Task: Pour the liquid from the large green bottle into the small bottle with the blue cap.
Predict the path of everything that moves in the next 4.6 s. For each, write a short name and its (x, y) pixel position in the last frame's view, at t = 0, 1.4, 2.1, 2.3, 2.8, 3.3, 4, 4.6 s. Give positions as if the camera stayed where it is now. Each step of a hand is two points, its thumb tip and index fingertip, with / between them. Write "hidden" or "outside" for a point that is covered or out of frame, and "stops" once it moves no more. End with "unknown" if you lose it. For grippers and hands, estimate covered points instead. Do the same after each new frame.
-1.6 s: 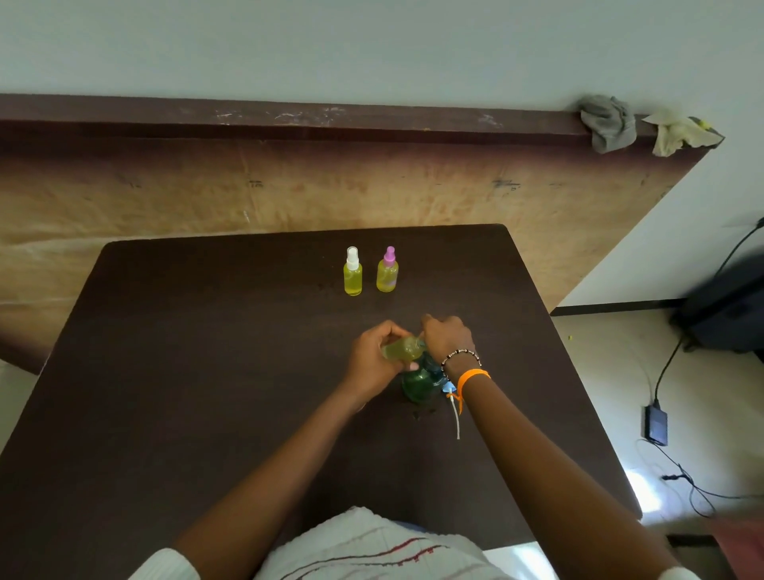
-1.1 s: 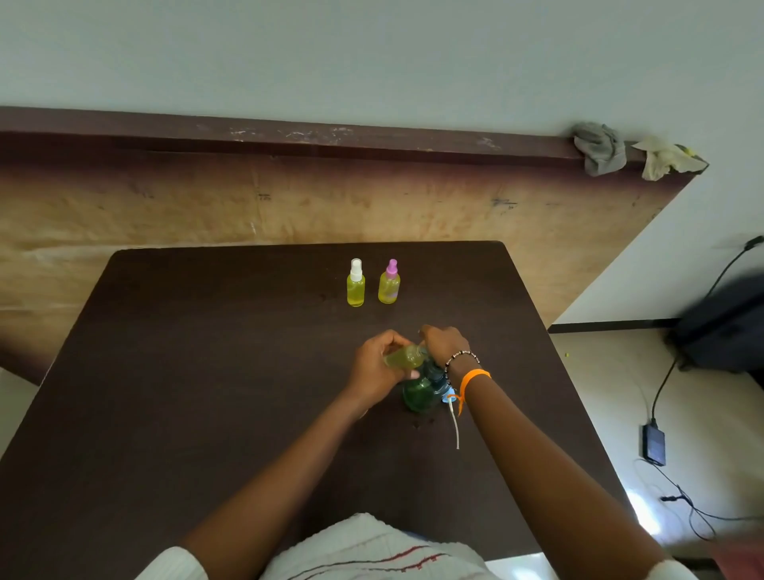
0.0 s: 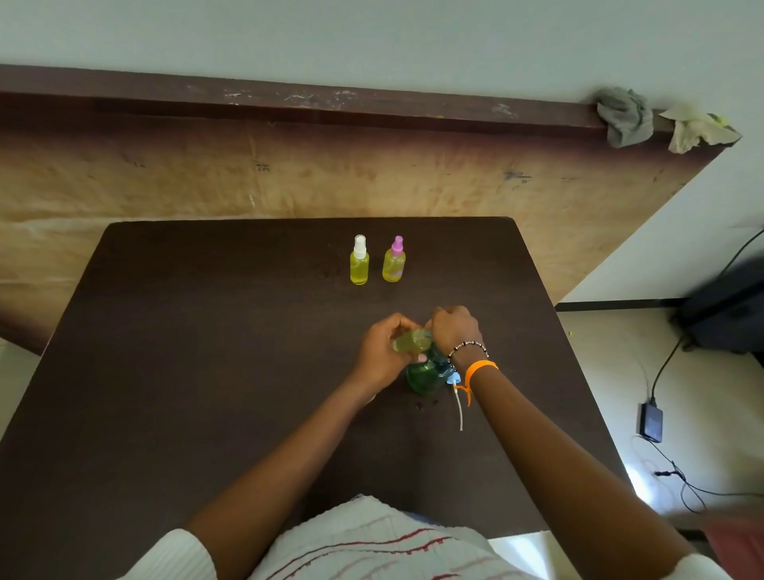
right hand: (437, 312)/(434, 321) (435, 299)/(422, 327) (425, 310)/(415, 329) (437, 307)/(418, 325) (430, 302)/(421, 326) (421, 303)/(413, 334) (435, 298)/(419, 326) (427, 295)/(414, 330)

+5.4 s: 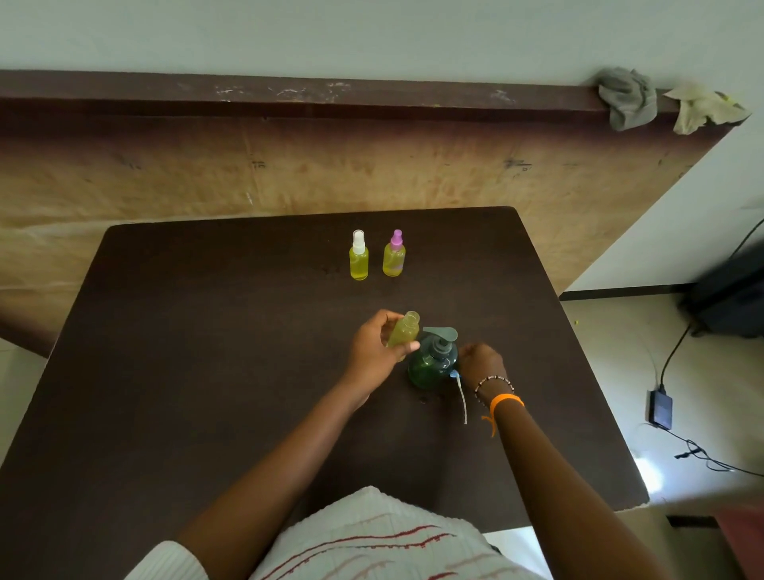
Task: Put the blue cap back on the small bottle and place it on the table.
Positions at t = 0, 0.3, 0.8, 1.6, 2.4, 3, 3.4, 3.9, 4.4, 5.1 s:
small clear bottle of yellow liquid: (402, 332) (402, 329) (405, 323) (405, 311) (407, 308) (400, 301) (395, 299) (398, 298) (404, 302) (404, 317)
blue spray cap with dip tube: (455, 374) (461, 363) (494, 260) (420, 279) (424, 279) (412, 271) (406, 270) (408, 269) (416, 263) (403, 262)
left hand: (418, 343)/(408, 323) (417, 337)/(408, 322) (423, 333)/(413, 315) (425, 318)/(416, 293) (424, 315)/(420, 283) (419, 309)/(410, 274) (415, 307)/(406, 273) (417, 308)/(408, 270) (417, 302)/(418, 271) (404, 307)/(418, 277)
right hand: (459, 355)/(458, 365) (455, 355)/(459, 371) (483, 264)/(491, 249) (421, 285)/(413, 260) (400, 291)/(426, 232) (406, 287)/(425, 207) (398, 293)/(418, 214) (414, 289)/(421, 215) (399, 281)/(408, 225) (389, 275)/(378, 259)

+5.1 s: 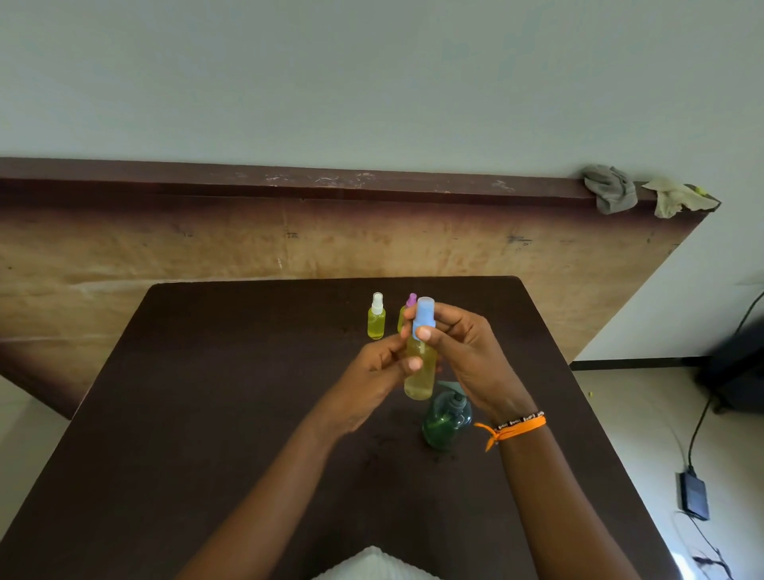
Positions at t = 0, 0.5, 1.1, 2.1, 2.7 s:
small clear bottle of yellow liquid: (420, 368) (378, 347) (345, 331) stops
blue spray cap with dip tube: (424, 316) (387, 309) (351, 311) (341, 307) (341, 307)
left hand: (421, 359)/(433, 333) (392, 342)/(394, 315) (332, 361)/(326, 346) (336, 368)/(337, 353) (397, 414)/(401, 396)
right hand: (410, 328)/(401, 314) (374, 325)/(376, 309) (353, 324)/(351, 310) (348, 343)/(352, 324) (436, 456)/(458, 446)

